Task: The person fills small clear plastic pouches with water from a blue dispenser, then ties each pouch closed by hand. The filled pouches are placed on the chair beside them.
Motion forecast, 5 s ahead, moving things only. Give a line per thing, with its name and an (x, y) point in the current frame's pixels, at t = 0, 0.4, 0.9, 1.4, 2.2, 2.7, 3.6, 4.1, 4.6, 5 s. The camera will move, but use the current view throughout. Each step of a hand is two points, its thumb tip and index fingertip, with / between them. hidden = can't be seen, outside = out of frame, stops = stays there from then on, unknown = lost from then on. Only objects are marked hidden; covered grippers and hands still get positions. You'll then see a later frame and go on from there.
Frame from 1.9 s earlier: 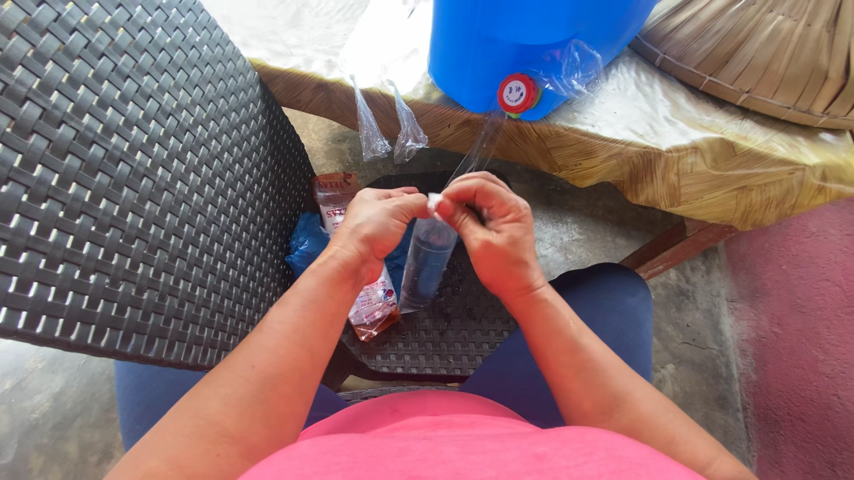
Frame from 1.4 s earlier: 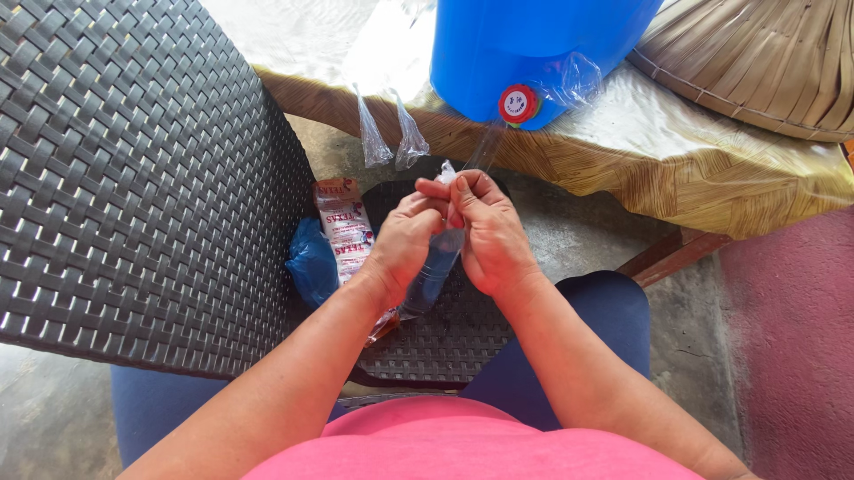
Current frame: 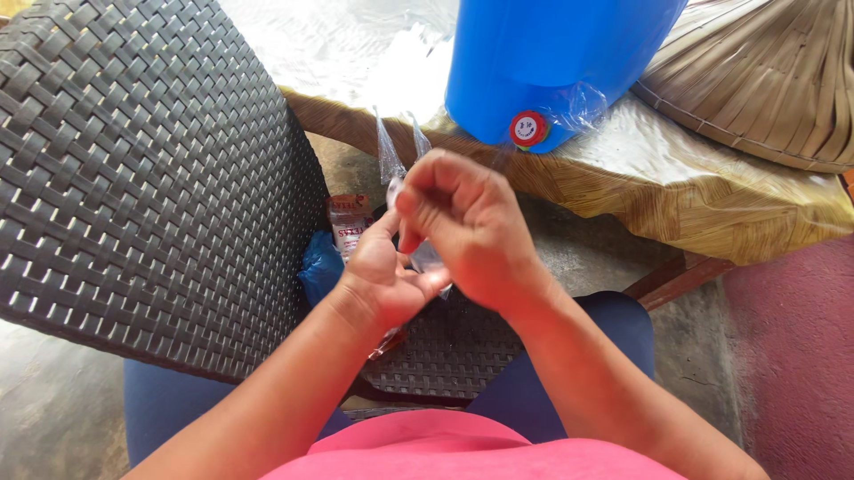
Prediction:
clear plastic water pouch: (424, 253) (356, 179) (323, 83) (355, 56) stops
clear plastic water pouch: (506, 157) (506, 157) (506, 157) (506, 157) (506, 157) (488, 193) (462, 210) (472, 211) stops
left hand: (397, 201)/(434, 229) (372, 173)/(353, 149) (344, 89)/(312, 53) (357, 98)/(351, 59) (472, 137)/(468, 121) (492, 102)/(491, 121) (488, 178)/(491, 174) (505, 156)/(486, 144) (507, 156)/(486, 147) (493, 150)/(483, 147)
right hand: (400, 195)/(407, 205) (418, 224)/(419, 229) (334, 165)/(336, 167) (327, 131)/(330, 123) (580, 142)/(562, 156) (491, 125)/(488, 124) (510, 170)/(508, 180) (524, 143)/(517, 157) (529, 135)/(518, 145) (526, 132)/(516, 143)

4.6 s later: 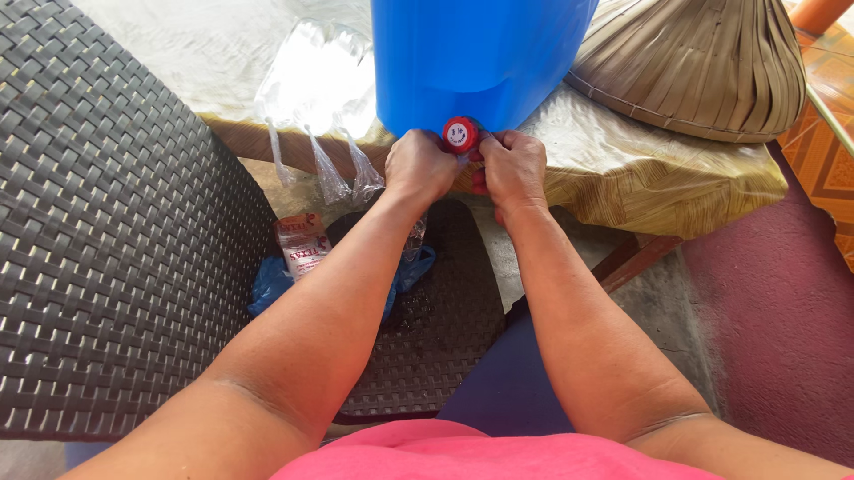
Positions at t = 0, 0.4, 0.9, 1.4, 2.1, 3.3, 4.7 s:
clear plastic water pouch: (419, 227) (419, 226) (418, 217) (417, 216) (415, 220) (417, 214) (427, 200)
left hand: (464, 158)/(443, 150) (450, 152)/(441, 150) (433, 134)/(434, 127) (436, 131)/(443, 129) (440, 131)/(450, 131) (446, 143)/(448, 129) (446, 143)/(448, 129)
right hand: (481, 135)/(472, 146) (478, 133)/(471, 144) (476, 118)/(474, 124) (459, 152)/(448, 113) (449, 161)/(437, 123) (456, 152)/(457, 112) (455, 132)/(454, 107)

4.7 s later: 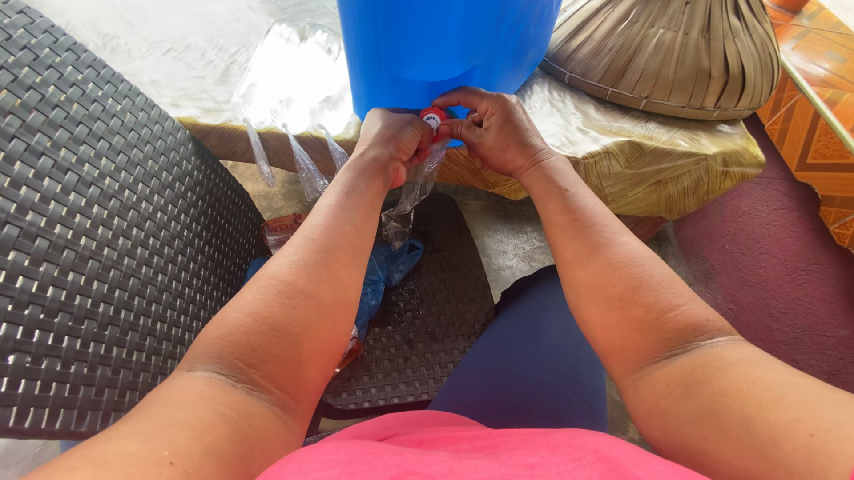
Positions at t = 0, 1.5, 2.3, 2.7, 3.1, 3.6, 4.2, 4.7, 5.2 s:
clear plastic water pouch: (411, 197) (426, 204) (443, 211) (443, 211) (440, 212) stops
left hand: (430, 142)/(432, 127) (439, 125)/(438, 130) (427, 133)/(429, 133) (420, 134)/(426, 138) stops
right hand: (438, 130)/(436, 104) (461, 118)/(459, 124) (459, 127)/(458, 131) (456, 128)/(455, 133) (456, 131)/(456, 136) (457, 132)/(454, 106) (442, 144)/(415, 106) (445, 146)/(421, 113) (443, 146)/(421, 116)

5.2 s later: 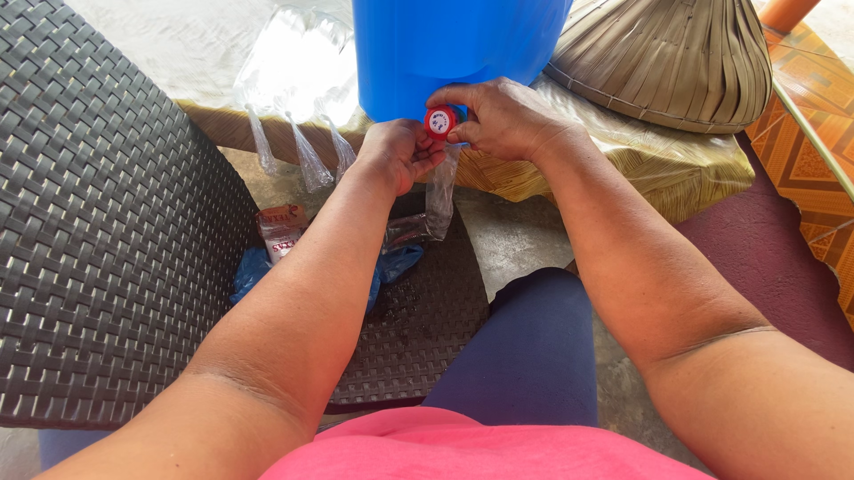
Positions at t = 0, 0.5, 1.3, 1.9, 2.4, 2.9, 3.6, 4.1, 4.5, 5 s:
right hand: (450, 138)/(428, 106) (451, 137)/(424, 103) (447, 144)/(425, 81) (445, 138)/(424, 101) (450, 131)/(424, 103) (456, 124)/(417, 105) (452, 134)/(431, 106) stops

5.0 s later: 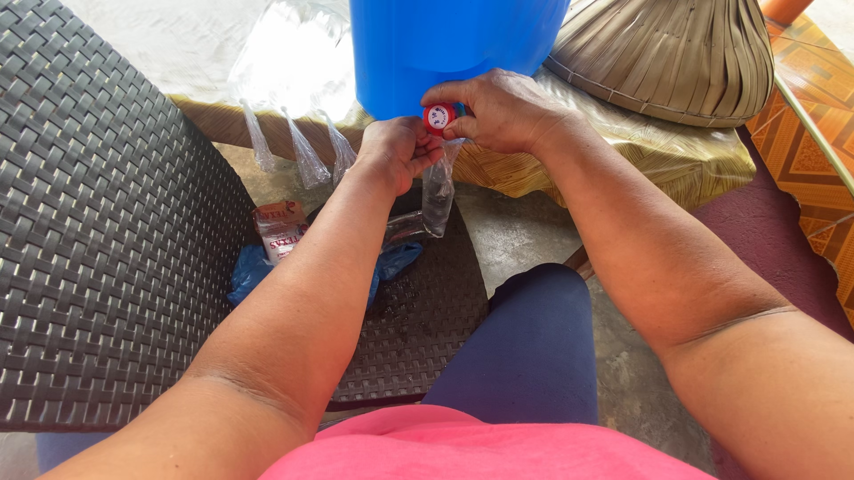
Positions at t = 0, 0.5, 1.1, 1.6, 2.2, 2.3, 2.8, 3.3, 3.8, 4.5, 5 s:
clear plastic water pouch: (436, 204) (439, 204) (436, 202) (435, 207) (434, 236) (425, 236) (409, 217) (408, 256) (384, 262) (422, 278) (405, 257)
red smiley-face tap knob: (439, 117) (443, 115) (440, 114) (437, 120) (459, 146) stops
left hand: (425, 125)/(430, 123) (426, 126)/(430, 125) (423, 126)/(426, 123) (424, 131)/(426, 131) (441, 166)/(443, 165) (431, 159)/(441, 155) (439, 196)/(439, 145) (446, 200)/(440, 215) (382, 183)/(397, 202) (402, 135)/(418, 159) (374, 120)/(387, 151)
right hand: (445, 137)/(424, 105) (441, 136)/(436, 92) (448, 134)/(421, 92) (443, 131)/(435, 94) (439, 181)/(444, 181) (441, 169)/(445, 174) (406, 94)/(412, 96) (432, 124)/(437, 126) (430, 166)/(429, 139) (425, 195)/(377, 231) (396, 212)/(384, 210)

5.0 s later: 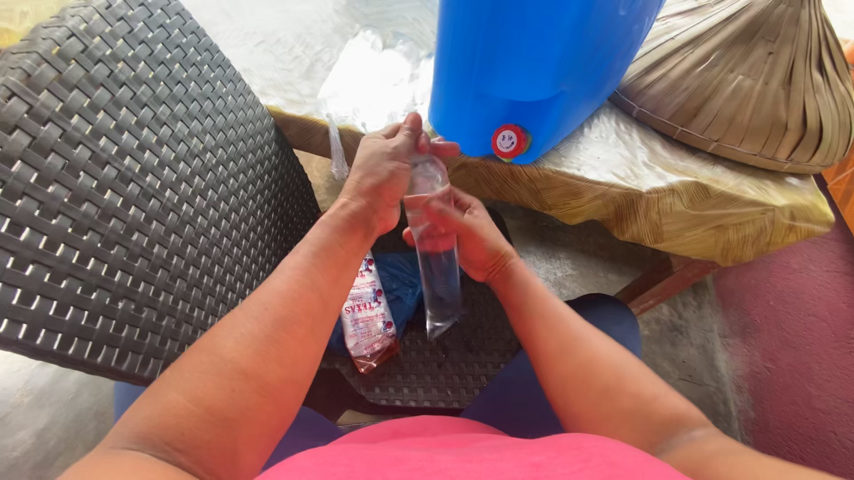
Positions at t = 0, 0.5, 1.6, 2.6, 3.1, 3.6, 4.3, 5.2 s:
clear plastic water pouch: (435, 247) (421, 214) (441, 257) (371, 269) (381, 259) (388, 223) (508, 187) (436, 191)
left hand: (413, 108)/(423, 140) (368, 109)/(391, 129) (403, 100)/(418, 129) (433, 162)/(428, 186) (398, 200)/(405, 221) (412, 193)/(411, 186) (445, 110)/(456, 112) (447, 142)/(455, 146)
right hand: (429, 201)/(416, 199) (397, 210)/(429, 177) (449, 188)/(407, 208) (422, 182)/(390, 140) (429, 147)/(436, 182) (475, 202)/(460, 229) (445, 163)/(431, 153) (421, 197)/(411, 200)

